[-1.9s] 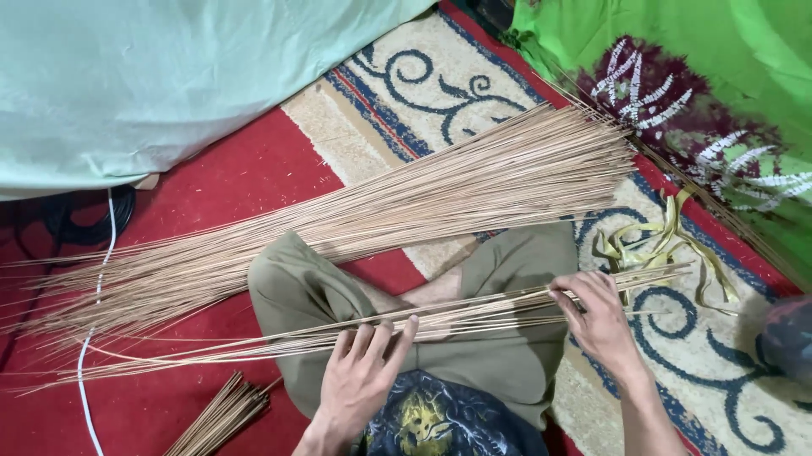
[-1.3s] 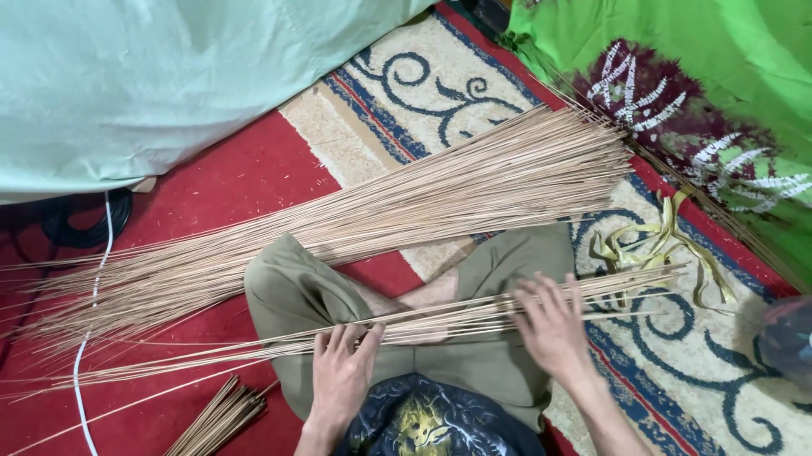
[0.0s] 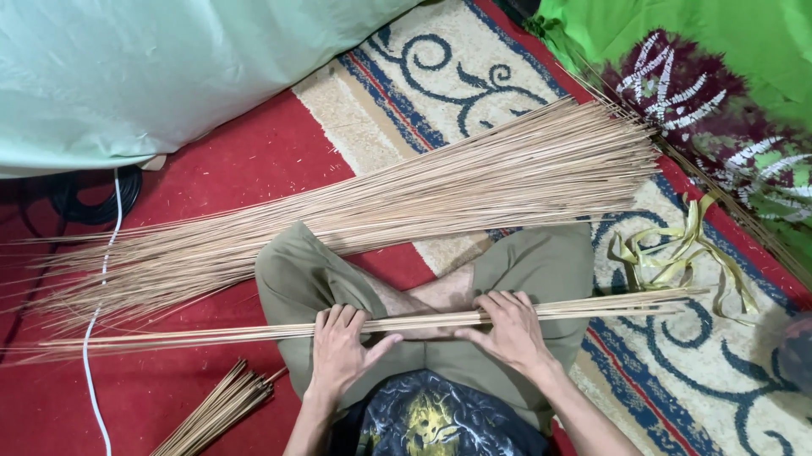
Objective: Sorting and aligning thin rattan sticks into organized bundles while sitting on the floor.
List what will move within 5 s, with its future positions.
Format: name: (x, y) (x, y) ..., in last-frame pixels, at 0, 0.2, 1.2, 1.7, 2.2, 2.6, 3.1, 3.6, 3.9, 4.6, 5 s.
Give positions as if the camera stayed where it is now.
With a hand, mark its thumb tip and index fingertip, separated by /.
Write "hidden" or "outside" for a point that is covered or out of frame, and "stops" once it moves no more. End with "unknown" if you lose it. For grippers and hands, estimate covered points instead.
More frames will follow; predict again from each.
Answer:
single rattan stick: hidden hidden hidden (416, 217) (404, 292) (407, 306) hidden hidden hidden hidden hidden
single rattan stick: hidden hidden hidden hidden hidden hidden hidden hidden hidden (419, 229) (415, 301)
left hand: (401, 336)/(364, 325) (387, 290)/(370, 280) (374, 228)/(375, 225) (382, 220)/(380, 215) (336, 315)/(331, 301) (361, 328)/(353, 312) (374, 322)/(359, 315) (370, 247)/(368, 234) (372, 244)/(372, 232) (377, 234)/(372, 230) (372, 312)/(372, 301)
right hand: (454, 336)/(478, 310) (473, 276)/(477, 267) (463, 217)/(462, 216) (502, 217)/(498, 214) (579, 280)/(579, 272) (524, 313)/(528, 291) (490, 319)/(495, 309) (472, 232)/(469, 225) (471, 229)/(471, 224) (521, 233)/(519, 228) (539, 292)/(533, 287)

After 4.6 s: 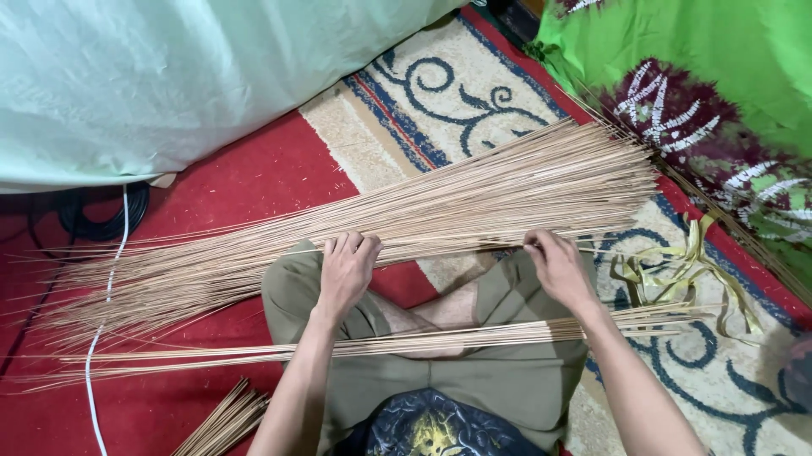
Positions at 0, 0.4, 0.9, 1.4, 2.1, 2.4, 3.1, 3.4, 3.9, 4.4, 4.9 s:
thin bunch of rattan sticks: (400, 343) (400, 343) (403, 345) (406, 342) (348, 368) (306, 391) (268, 359) (254, 372) outside outside outside
single rattan stick: (425, 243) (420, 316) hidden hidden hidden hidden hidden hidden hidden hidden hidden
left hand: (384, 248)/(378, 244) (377, 326)/(376, 315) (377, 351)/(373, 338) (398, 350)/(374, 337) (322, 374)/(305, 356) (278, 400)/(254, 373) (229, 422)/(210, 377) (227, 420)/(207, 423) outside outside outside
right hand: (527, 251)/(524, 245) (543, 310)/(537, 305) (519, 341)/(514, 325) (501, 325)/(510, 324) (462, 316)/(480, 315) (427, 315)/(438, 313) (371, 269)/(377, 255) (391, 288)/(374, 279) (414, 368)/(397, 347) (392, 417)/(359, 375) outside/(248, 436)

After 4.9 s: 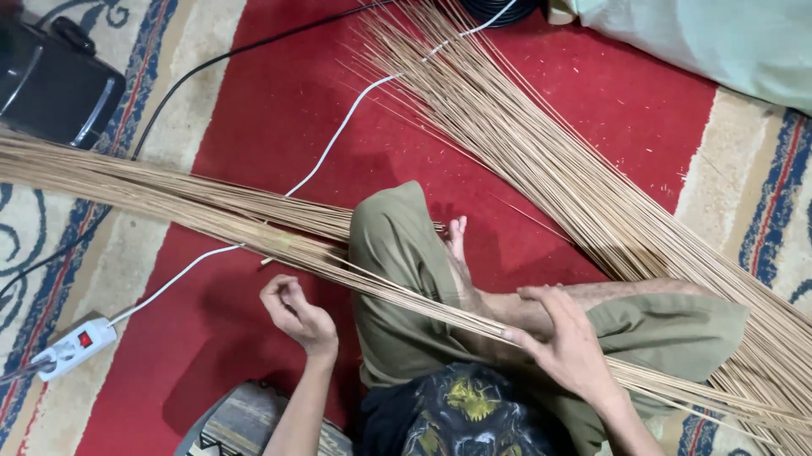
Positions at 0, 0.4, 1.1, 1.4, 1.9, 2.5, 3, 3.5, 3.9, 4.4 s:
thin bunch of rattan sticks: (438, 312) (375, 316) stops
untied bundle of rattan sticks: (165, 185) (149, 160) (161, 161) (187, 162) (185, 155) (158, 162) (148, 160) (163, 165) (163, 154) (158, 153)
rattan bundle tied with green strip: (133, 194) (112, 167) (118, 165) (131, 171) (131, 164) (107, 170) (99, 167) (118, 180) (121, 176) (111, 171)
left hand: (291, 289)/(294, 281) (320, 230)/(303, 252) (340, 223)/(323, 244) (343, 207)/(327, 229) (350, 217)/(339, 218) (232, 294)/(239, 290) (317, 230)/(315, 188) (304, 213)/(315, 191) (307, 211)/(318, 200) (311, 223)/(316, 193)
right hand: (505, 333)/(521, 294) (414, 213)/(413, 201) (399, 220)/(393, 201) (411, 202)/(405, 187) (383, 222)/(372, 194) (410, 210)/(401, 183) (404, 211)/(396, 174) (418, 194)/(409, 171) (416, 186)/(415, 169) (417, 200)/(408, 163)

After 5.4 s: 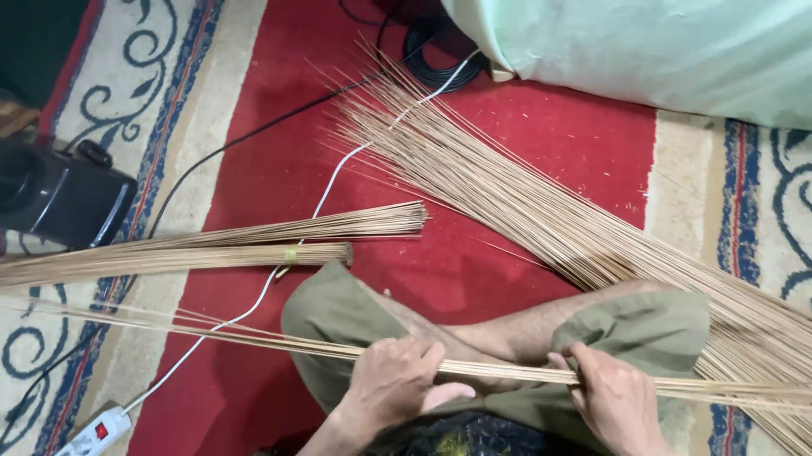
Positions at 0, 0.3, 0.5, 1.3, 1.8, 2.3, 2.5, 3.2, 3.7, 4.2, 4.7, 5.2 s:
large pile of rattan sticks: (584, 238) (584, 238) (584, 238) (584, 238) (584, 238) (584, 238) (584, 238) (584, 238) (584, 238) (584, 238) (596, 276) (596, 274)
thin bunch of rattan sticks: (444, 366) (441, 374) (429, 389) (375, 369) (377, 353) (382, 346) (380, 345) (375, 339) (390, 340) (432, 358) stops
left hand: (473, 387)/(426, 365) (478, 387)/(426, 370) (476, 408)/(417, 383) (402, 400)/(370, 370) (398, 380)/(362, 352) (389, 362)/(360, 338) (382, 367)/(364, 341) (377, 345)/(360, 332) (392, 341)/(371, 325) (454, 308)/(458, 276) (509, 289)/(571, 236) (511, 284)/(551, 229)
right hand: (556, 362)/(570, 362) (601, 373)/(625, 377) (592, 391)/(616, 392) (532, 421)/(550, 416) (520, 393)/(539, 373) (511, 374)/(526, 363) (511, 365)/(524, 360) (512, 381)/(514, 360) (485, 387)/(499, 356) (579, 318)/(594, 306) (604, 349)/(639, 281) (606, 340)/(632, 267)

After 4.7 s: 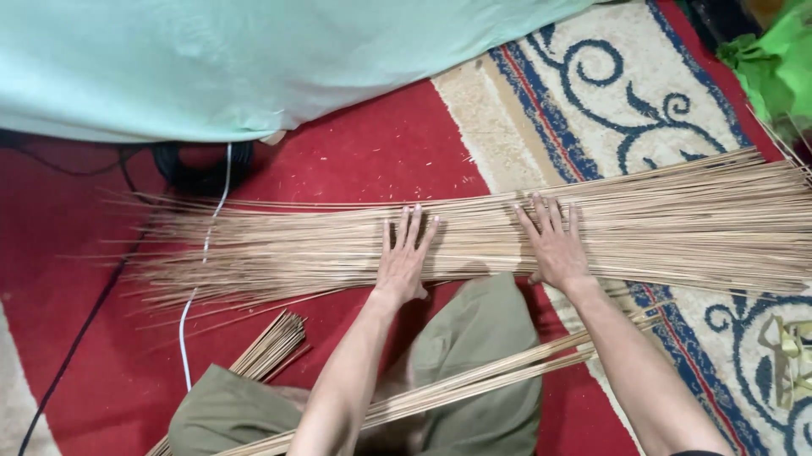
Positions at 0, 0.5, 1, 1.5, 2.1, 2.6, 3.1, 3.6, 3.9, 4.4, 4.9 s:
large pile of rattan sticks: (476, 238) (477, 236) (472, 244) (473, 246) (473, 245) (467, 241) (468, 243) (463, 246) (450, 241) (438, 257) (387, 253)
left hand: (419, 296)/(434, 217) (424, 283)/(426, 213) (422, 268)/(423, 240) (420, 259)/(422, 240) (419, 261)/(423, 236) (431, 277)/(427, 230) (449, 273)/(425, 245) (439, 282)/(423, 261) (442, 274)/(427, 253) (436, 292)/(417, 268) (379, 293)/(364, 263)
right hand: (535, 282)/(520, 209) (531, 274)/(509, 201) (527, 266)/(514, 218) (528, 264)/(522, 226) (529, 259)/(519, 219) (529, 250)/(514, 217) (529, 240)/(510, 220) (529, 240)/(507, 219) (538, 236)/(520, 209) (539, 246)/(514, 215) (495, 244)/(469, 211)

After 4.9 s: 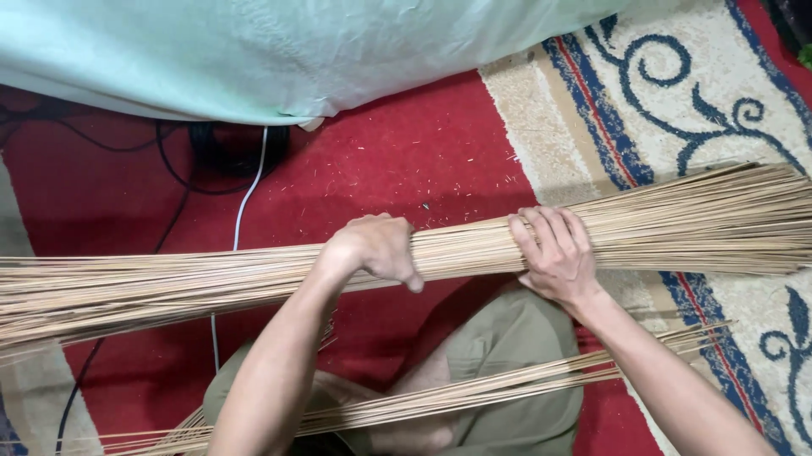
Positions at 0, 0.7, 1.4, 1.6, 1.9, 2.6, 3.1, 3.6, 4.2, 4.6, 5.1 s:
large pile of rattan sticks: (425, 253) (347, 255) (361, 250) (360, 252) (349, 254) stops
thin bunch of rattan sticks: (400, 407) (400, 407) (400, 407) (400, 407) (400, 407) (387, 401) (389, 406) (391, 421) (390, 417) (404, 426) (409, 420)
left hand: (417, 294)/(399, 262) (308, 293)/(311, 268) (337, 299)/(329, 233) (330, 303)/(320, 233) (355, 381)/(326, 314) (374, 455)/(340, 445) outside/(347, 450) outside outside outside outside
right hand: (535, 250)/(512, 214) (407, 242)/(377, 224) (408, 277)/(377, 218) (427, 282)/(402, 214) (449, 329)/(454, 273) (475, 420)/(465, 386) (488, 412)/(470, 388) (470, 413)/(474, 403) (475, 425)/(470, 410) (471, 428)/(462, 415) (479, 441)/(460, 415)

